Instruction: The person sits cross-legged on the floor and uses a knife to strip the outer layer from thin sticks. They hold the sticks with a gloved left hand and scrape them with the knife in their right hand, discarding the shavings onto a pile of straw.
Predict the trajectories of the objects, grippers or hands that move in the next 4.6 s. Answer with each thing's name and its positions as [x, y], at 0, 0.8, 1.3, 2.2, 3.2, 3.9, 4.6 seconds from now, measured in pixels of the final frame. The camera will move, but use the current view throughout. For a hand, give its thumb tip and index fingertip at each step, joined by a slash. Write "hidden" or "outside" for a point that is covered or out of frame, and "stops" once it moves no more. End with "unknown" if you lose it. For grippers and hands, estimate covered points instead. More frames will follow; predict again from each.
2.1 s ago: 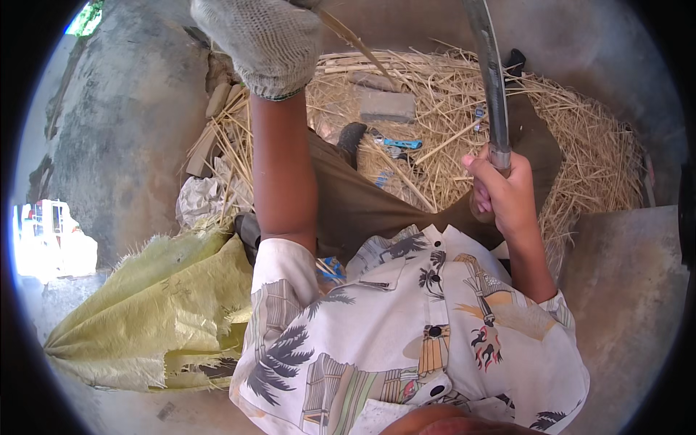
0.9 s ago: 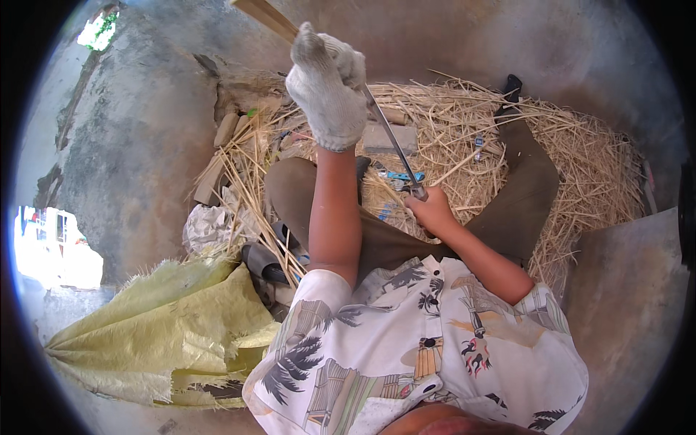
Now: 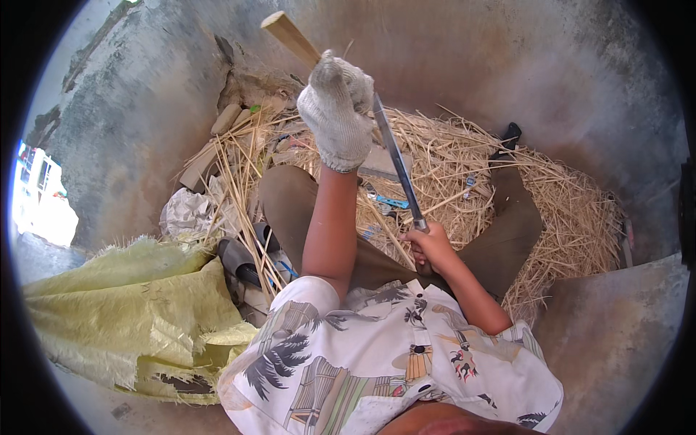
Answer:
long knife with wooden handle: [401, 174] [504, 163] [412, 178] [424, 183] [412, 168] [417, 164] [402, 154]
long thin bamboo stick: [332, 74] [308, 82] [303, 84] [320, 89] [303, 84] [315, 70] [313, 93]
left hand: [315, 66]/[344, 103] [278, 75]/[321, 104] [262, 81]/[319, 105] [274, 65]/[328, 78] [254, 54]/[300, 87] [297, 62]/[341, 86] [252, 73]/[310, 96]
right hand: [405, 235]/[414, 241] [419, 218]/[422, 226] [418, 241]/[433, 243] [432, 250]/[444, 251] [414, 222]/[435, 224] [417, 203]/[425, 210] [417, 206]/[423, 201]

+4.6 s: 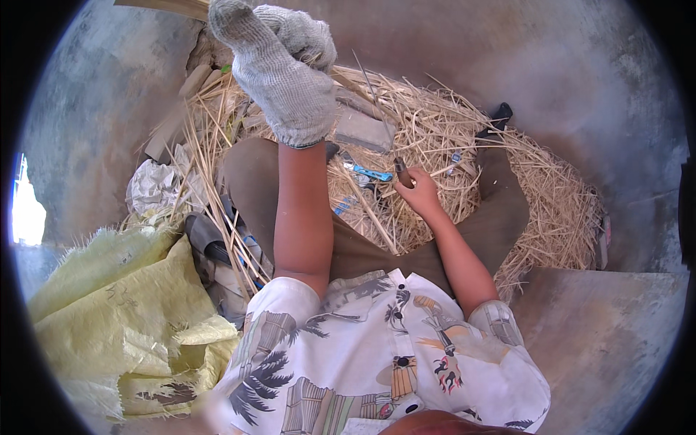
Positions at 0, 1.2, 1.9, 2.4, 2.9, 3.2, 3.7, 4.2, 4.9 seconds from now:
long knife with wooden handle: [385, 125] [393, 122] [359, 103] [376, 114] [379, 117] [389, 104] [353, 103] [369, 130] [350, 114]
long thin bamboo stick: [294, 52] [324, 60] [328, 71] [256, 118] [400, 28] [391, 51] [342, 39] [347, 36] [260, 67]
left hand: [207, 25]/[288, 57] [218, 29]/[304, 69] [152, 71]/[239, 91] unknown
right hand: [397, 183]/[404, 176] [394, 153]/[400, 167] [378, 158]/[385, 164] [383, 156]/[388, 173] [381, 158]/[385, 176] [387, 153]/[386, 165] [374, 164]/[380, 173] stops

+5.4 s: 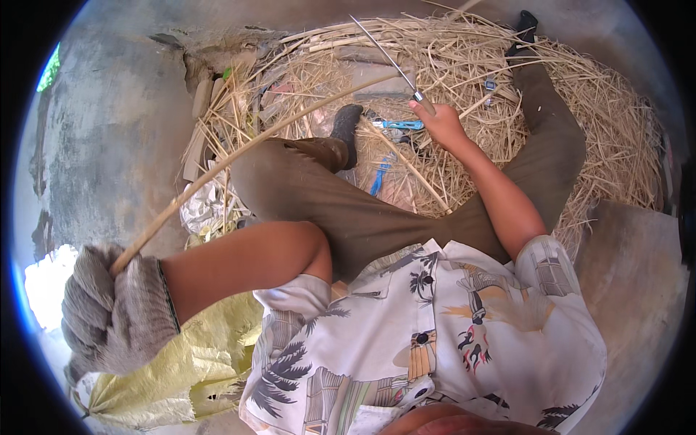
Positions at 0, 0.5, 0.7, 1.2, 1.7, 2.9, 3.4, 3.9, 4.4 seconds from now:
long knife with wooden handle: [398, 69] [401, 63] [407, 57] [397, 74] [334, 83] [414, 72] [371, 58] [340, 75] [357, 65]
long thin bamboo stick: [207, 176] [184, 206] [185, 166] [190, 190] [188, 199] [213, 205] [192, 68] [200, 60] [201, 59]
left hand: [74, 351]/[94, 342] [78, 348]/[101, 342] [75, 337]/[97, 318] [109, 377]/[127, 368] [103, 382]/[123, 368] [121, 397]/[135, 382] [50, 181]/[94, 120] [40, 178]/[78, 97] [68, 147]/[65, 96]
right hand: [412, 105]/[422, 122] [417, 103]/[431, 114] [422, 95]/[435, 113] [407, 106]/[424, 107] [403, 114]/[419, 108] [416, 104]/[422, 117] [393, 117]/[404, 128] [383, 157]/[400, 157] [385, 155]/[398, 162]

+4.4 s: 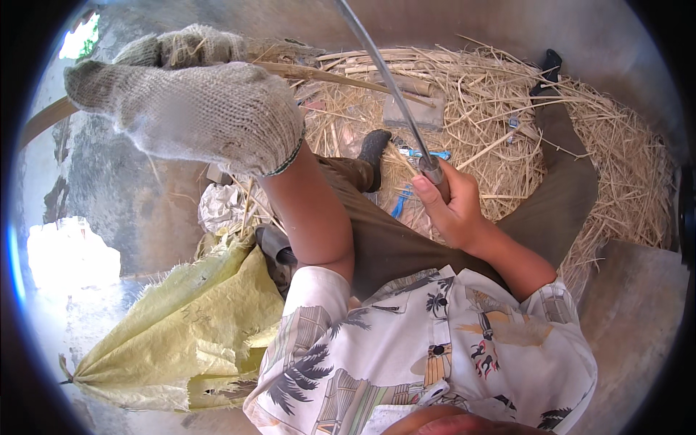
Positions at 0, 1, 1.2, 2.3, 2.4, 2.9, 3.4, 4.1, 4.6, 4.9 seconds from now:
long knife with wooden handle: [397, 96] [420, 110] [432, 134] [403, 143] [410, 140] [385, 149] [395, 146] [438, 137] [427, 146] [397, 149]
long thin bamboo stick: [266, 69] [220, 77] [257, 80] [194, 139] [207, 131] [210, 128] [238, 100] [222, 121] [220, 118] [211, 131]
left hand: [120, 118]/[128, 68] [106, 83]/[166, 51] [132, 71]/[185, 51] [82, 157]/[149, 120] [85, 145]/[156, 108] [79, 142]/[165, 100] [105, 116]/[170, 74] [82, 135]/[180, 85] [86, 140]/[181, 102] [80, 154]/[169, 116]
right hand: [414, 181]/[424, 189] [449, 252]/[450, 252] [455, 241]/[453, 256] [420, 260]/[425, 267] [418, 263]/[419, 265] [421, 255]/[421, 262] [417, 244]/[422, 249] [434, 259]/[436, 258] [440, 262]/[440, 265] [430, 247]/[438, 252]

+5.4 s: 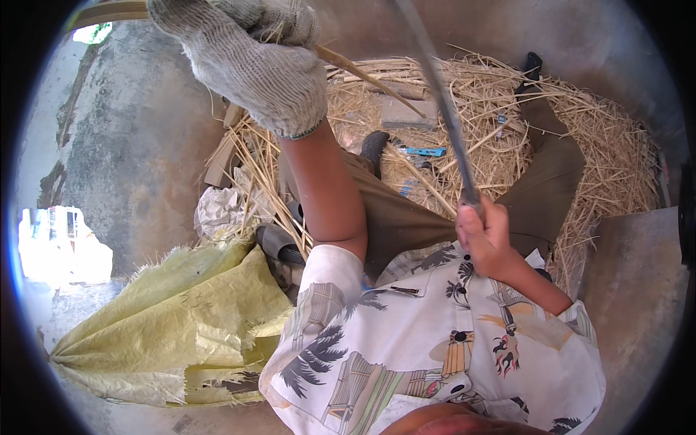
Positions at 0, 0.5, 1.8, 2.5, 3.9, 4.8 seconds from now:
long knife with wooden handle: [446, 109] [468, 112] [441, 103] [402, 99] [390, 82] [375, 93]
long thin bamboo stick: [299, 41] [293, 47] [268, 62] [289, 43] [300, 34] [305, 43]
left hand: [155, 19]/[250, 47] [150, 33]/[242, 49] [108, 101]/[207, 49] [166, 19]/[257, 20] [149, 6]/[251, 32] [155, 30]/[249, 40]
right hand: [457, 207]/[452, 215] [475, 208]/[470, 227] [463, 176]/[464, 204] [441, 194]/[443, 210] [421, 145]/[435, 178] [407, 149]/[421, 180]

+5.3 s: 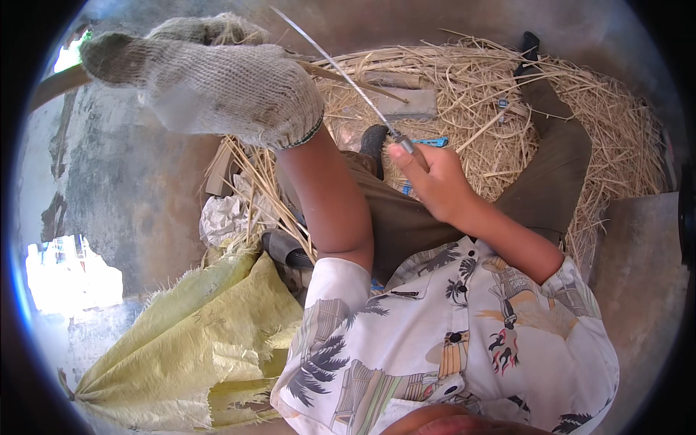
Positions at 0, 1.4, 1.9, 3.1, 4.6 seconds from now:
long knife with wooden handle: [357, 89] [387, 90] [387, 94] [375, 90] [422, 80]
long thin bamboo stick: [272, 61] [275, 54] [266, 60] [255, 77] [264, 144]
left hand: [120, 61]/[219, 54] [131, 30]/[181, 33] [138, 45]/[164, 41] [121, 71]/[121, 78] [69, 281]/[110, 283]
right hand: [393, 146]/[410, 177] [406, 132]/[418, 151] [410, 128]/[420, 144] [404, 128]/[415, 146] [433, 114]/[441, 133]

